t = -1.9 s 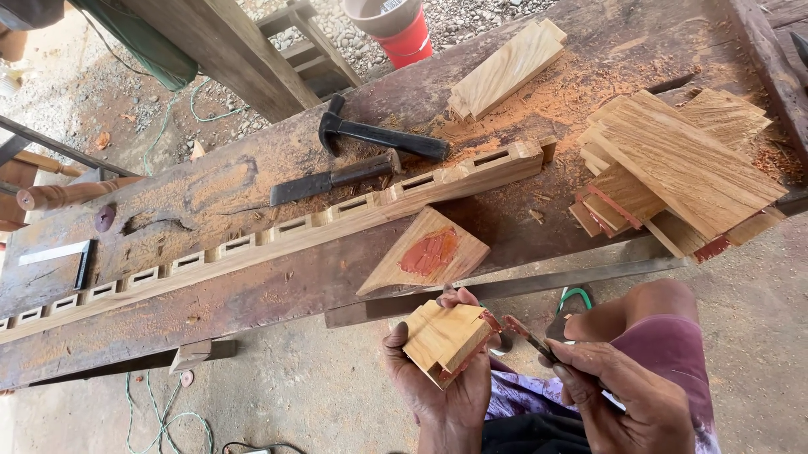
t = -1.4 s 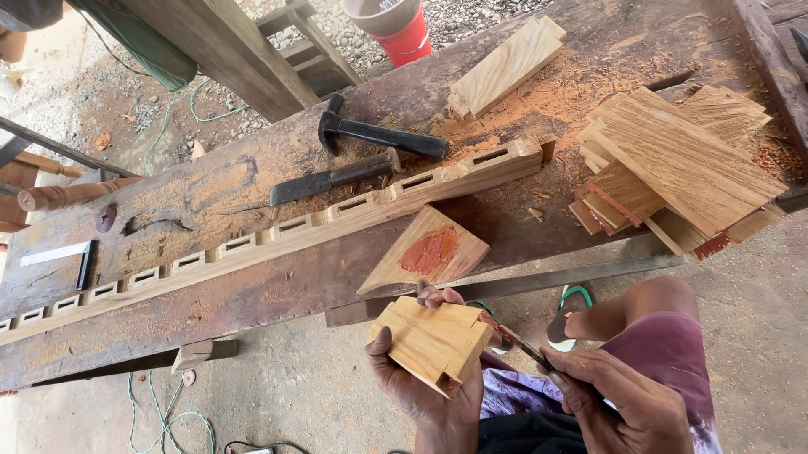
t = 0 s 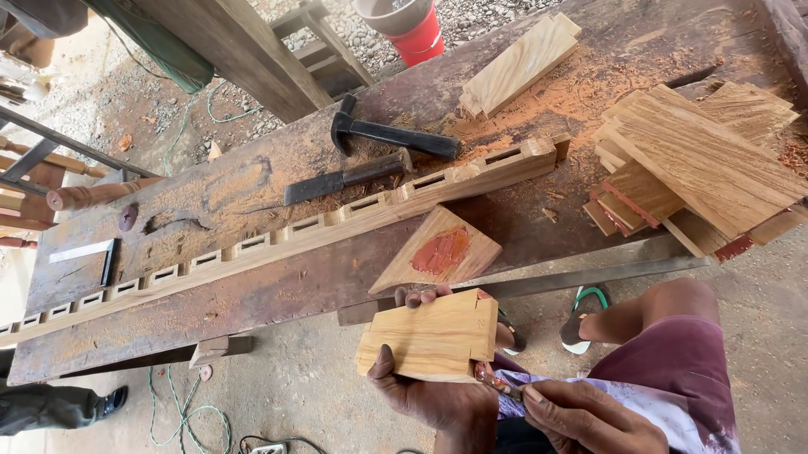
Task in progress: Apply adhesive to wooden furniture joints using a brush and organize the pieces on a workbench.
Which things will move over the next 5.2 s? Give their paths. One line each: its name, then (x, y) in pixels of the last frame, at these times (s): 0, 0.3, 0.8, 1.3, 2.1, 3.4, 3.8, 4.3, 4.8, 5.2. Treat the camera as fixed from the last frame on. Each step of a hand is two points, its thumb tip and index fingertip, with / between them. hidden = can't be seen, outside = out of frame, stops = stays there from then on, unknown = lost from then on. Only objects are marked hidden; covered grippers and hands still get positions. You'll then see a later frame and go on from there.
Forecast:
wooden slat with tenon ends: (427, 337) (426, 336) (407, 348) (395, 351) (418, 336) (431, 362) (434, 353) (411, 355) (430, 365) (454, 377)
narrow chisel used as glue spreader: (537, 404) (543, 410) (538, 402) (547, 415) (608, 381) (527, 283) (519, 283) (495, 308) (522, 347) (547, 348)
left hand: (386, 352)/(415, 303) (383, 349)/(411, 301) (374, 382)/(364, 302) (381, 378)/(321, 311) (419, 337)/(407, 276) (413, 338)/(409, 324) (418, 330)/(416, 319) (407, 338)/(398, 320) (447, 376)/(443, 327) (473, 402)/(473, 338)
right hand: (546, 408)/(539, 395) (550, 429)/(537, 407) (532, 388)/(547, 428) (567, 406)/(543, 429) (611, 392)/(603, 362) (468, 266)/(462, 254) (485, 275)/(466, 261) (449, 289)/(436, 283) (511, 357)/(485, 346) (527, 370)/(501, 361)

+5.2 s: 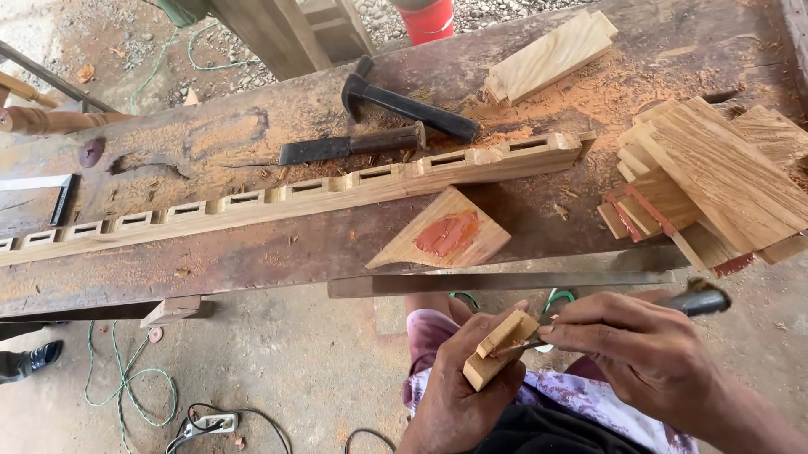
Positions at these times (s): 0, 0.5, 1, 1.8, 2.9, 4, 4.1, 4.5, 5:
wooden slat with tenon ends: (500, 349) (508, 359) (515, 359) (499, 340) (497, 332) (513, 345) (516, 349) (503, 341) (478, 326)
narrow chisel used as glue spreader: (606, 325) (638, 336) (667, 356) (642, 401) (638, 402) (658, 383) (668, 379) (669, 406) (611, 406)
left hand: (519, 376)/(524, 310) (529, 382)/(539, 336) (531, 363)/(537, 309) (510, 355)/(491, 281) (498, 343)/(478, 275) (524, 347)/(502, 286) (534, 352)/(507, 289) (514, 349)/(484, 282) (496, 329)/(458, 286)
right hand: (578, 347)/(555, 335) (604, 369)/(578, 352) (623, 356)/(595, 345) (599, 390)/(580, 363) (598, 406)/(578, 377) (608, 421)/(592, 381) (608, 410)/(591, 377) (628, 389)/(612, 374) (588, 404)/(578, 381)

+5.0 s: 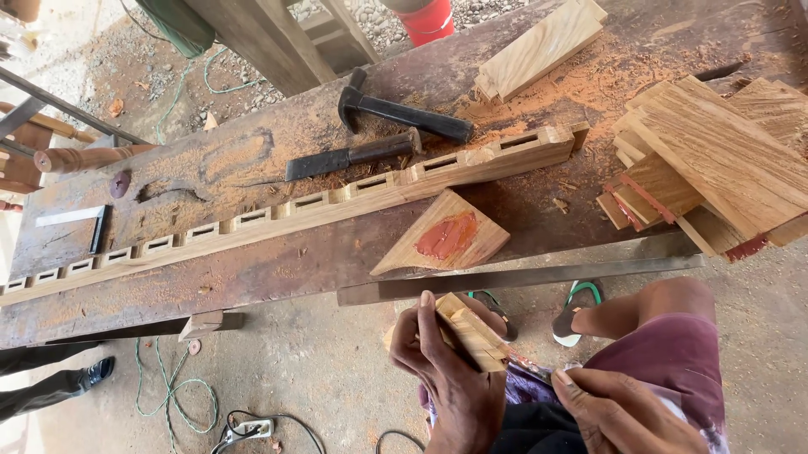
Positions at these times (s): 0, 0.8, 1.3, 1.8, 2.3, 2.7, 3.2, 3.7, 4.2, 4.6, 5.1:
wooden slat with tenon ends: (460, 332) (489, 373) (497, 374) (495, 375) (494, 372) (489, 377) (482, 385) (447, 356) (463, 334) (464, 333) (456, 338)
narrow chisel used as glue spreader: (600, 406) (629, 387) (663, 392) (670, 378) (666, 388) (663, 378) (620, 385) (660, 317) (535, 244) (530, 252) (541, 280)
left hand: (481, 333)/(434, 293) (527, 352)/(504, 309) (533, 356)/(510, 311) (531, 359)/(513, 318) (524, 359)/(505, 318) (519, 364)/(502, 326) (524, 390)/(513, 346) (482, 357)/(478, 333) (472, 321)/(452, 286) (473, 320)/(462, 297) (474, 334)/(470, 314)
right hand: (578, 405)/(565, 381) (600, 384)/(594, 365) (604, 402)/(588, 384) (621, 391)/(606, 371) (600, 408)/(580, 380) (614, 394)/(590, 371) (582, 394)/(572, 378) (581, 324)/(557, 307) (496, 238)/(475, 225) (495, 246)/(472, 234) (508, 277)/(491, 268)

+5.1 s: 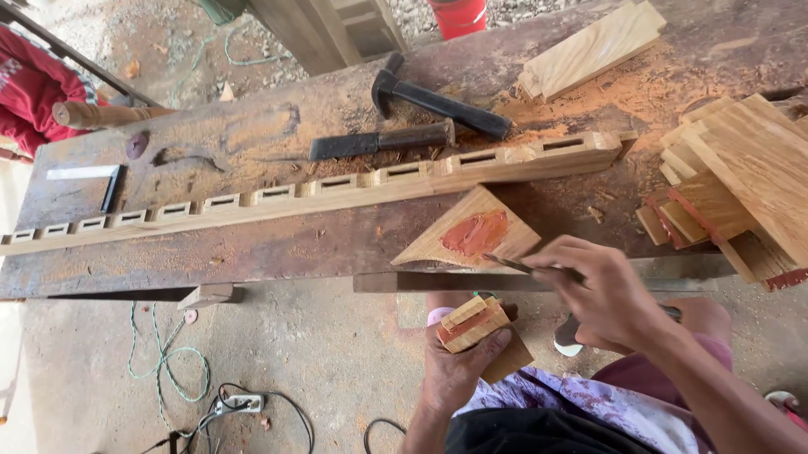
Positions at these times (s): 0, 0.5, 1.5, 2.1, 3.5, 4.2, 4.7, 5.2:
wooden slat with tenon ends: (485, 335) (485, 347) (493, 376) (499, 382) (486, 347) (477, 326) (537, 255) (784, 155)
narrow chisel used as glue spreader: (578, 285) (649, 333) (684, 346) (690, 337) (636, 394) (678, 349) (774, 390) outside
left hand: (505, 333)/(501, 312) (521, 362)/(520, 335) (526, 397)/(528, 355) (531, 388)/(538, 352) (518, 344)/(497, 304) (419, 288)/(431, 274) (467, 222)/(475, 205) (713, 164)/(700, 154)
right hand: (543, 279)/(526, 267) (605, 353)/(570, 326) (633, 390)/(591, 363) (643, 386)/(601, 362) (592, 394)/(573, 379) (668, 344)/(663, 325) (774, 363)/(784, 352) outside

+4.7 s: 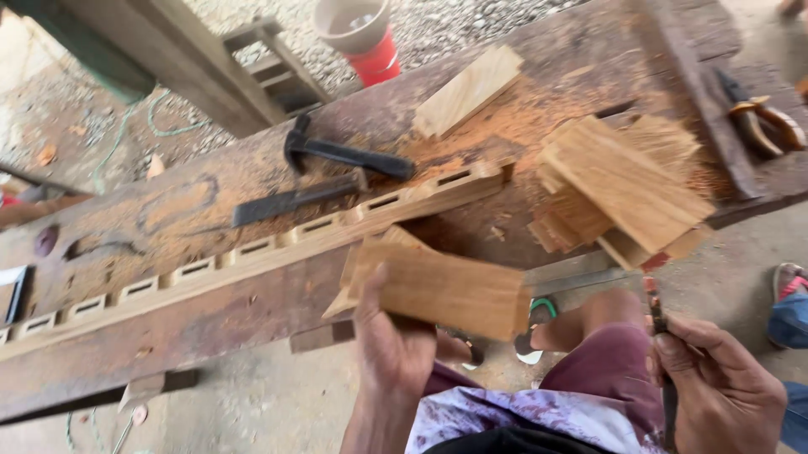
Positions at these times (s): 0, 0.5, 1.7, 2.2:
wooden slat with tenon ends: (436, 289) (610, 167) (619, 160) (619, 160)
narrow chisel used as glue spreader: (664, 366) (769, 385) (632, 359) (535, 311)
wooden slat with tenon ends: (468, 91) (468, 91) (466, 89) (270, 252)
left hand: (371, 271)/(385, 251) (565, 182)/(559, 174) (469, 125)/(432, 97) (296, 304)/(309, 304)
right hand: (659, 341)/(662, 329) (783, 349)/(787, 341) (644, 351)/(644, 333) (507, 301)/(503, 289)

